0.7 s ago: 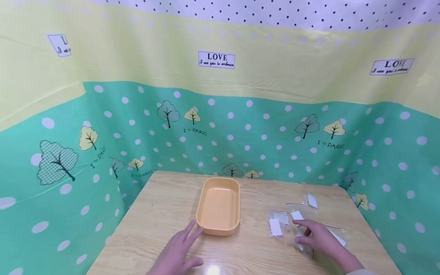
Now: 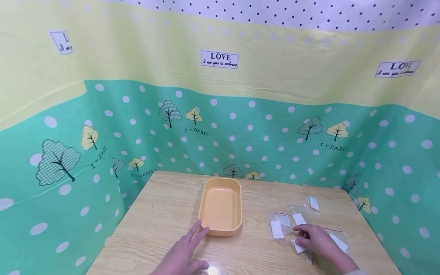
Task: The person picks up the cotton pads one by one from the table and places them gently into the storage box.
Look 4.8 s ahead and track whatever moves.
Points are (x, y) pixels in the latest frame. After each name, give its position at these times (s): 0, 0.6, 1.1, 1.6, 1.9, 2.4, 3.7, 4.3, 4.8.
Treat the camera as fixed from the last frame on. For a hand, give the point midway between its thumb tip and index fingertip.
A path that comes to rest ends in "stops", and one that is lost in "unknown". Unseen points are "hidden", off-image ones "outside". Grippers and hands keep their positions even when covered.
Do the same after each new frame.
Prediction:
cotton pad in clear zip bag: (300, 247) (298, 238) (284, 223) (270, 219) (264, 215) (251, 211) (231, 213) (222, 217) (222, 217)
right hand: (292, 238) (298, 227) (293, 215) (280, 211) (273, 208) (260, 205) (238, 208) stops

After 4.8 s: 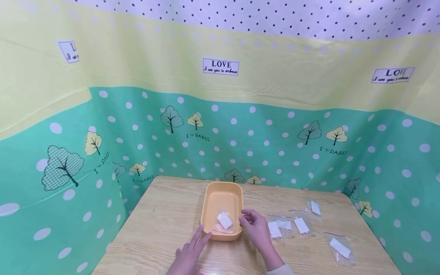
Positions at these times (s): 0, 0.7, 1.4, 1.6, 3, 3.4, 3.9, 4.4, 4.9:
right hand: (238, 216) (253, 217) (299, 217) (303, 216) (306, 214) (305, 215) (303, 216) stops

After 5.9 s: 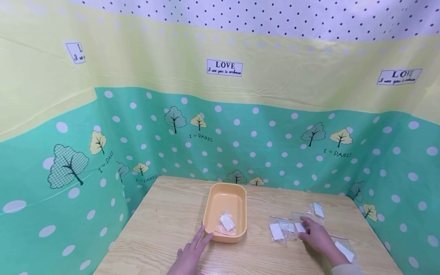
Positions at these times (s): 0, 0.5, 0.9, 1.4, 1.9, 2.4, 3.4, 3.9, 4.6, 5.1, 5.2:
cotton pad in clear zip bag: (300, 228) (300, 231) (300, 231) (297, 217) (247, 211) (225, 224) (223, 225) (224, 226) stops
right hand: (299, 228) (301, 229) (301, 229) (297, 212) (246, 206) (223, 220) (222, 223) (222, 222) (273, 209) (280, 218) (280, 220)

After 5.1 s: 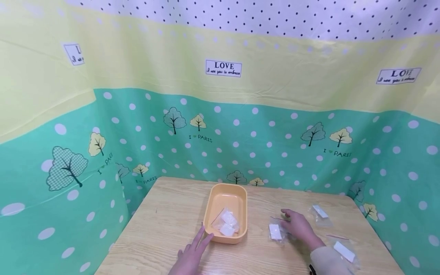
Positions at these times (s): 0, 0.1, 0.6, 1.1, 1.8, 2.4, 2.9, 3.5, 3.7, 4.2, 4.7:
cotton pad in clear zip bag: (275, 231) (275, 231) (276, 230) (276, 230) (276, 230) (276, 231) (267, 225) (256, 215) (249, 213) (232, 213) (221, 222)
right hand: (280, 219) (280, 220) (280, 223) (279, 223) (279, 224) (279, 224) (274, 217) (255, 214) (248, 211) (230, 212) (219, 223)

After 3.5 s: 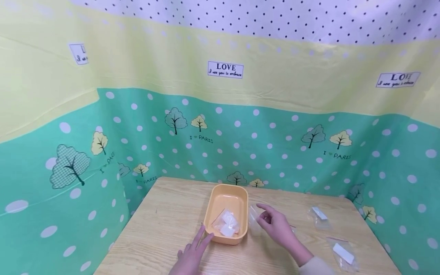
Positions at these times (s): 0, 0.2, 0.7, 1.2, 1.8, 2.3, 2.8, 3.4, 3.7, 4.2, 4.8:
cotton pad in clear zip bag: (256, 215) (249, 213) (233, 214) (221, 223) (221, 222) (221, 222) (224, 222) stops
right hand: (255, 214) (249, 212) (230, 213) (219, 224) (219, 223) (219, 223) (223, 221) (275, 215) (290, 227) (291, 233) (291, 235)

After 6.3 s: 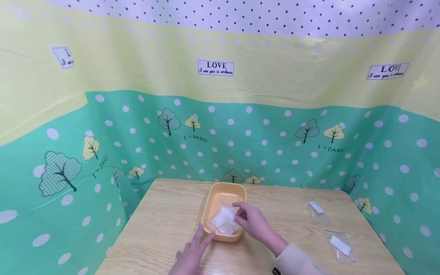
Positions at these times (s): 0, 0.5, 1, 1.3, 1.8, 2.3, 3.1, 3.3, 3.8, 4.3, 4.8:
cotton pad in clear zip bag: (228, 215) (222, 221) stops
right hand: (231, 214) (226, 221) (224, 220) (223, 218) (222, 220) (222, 220) (221, 222) (227, 218) (270, 209) (302, 212) (323, 214)

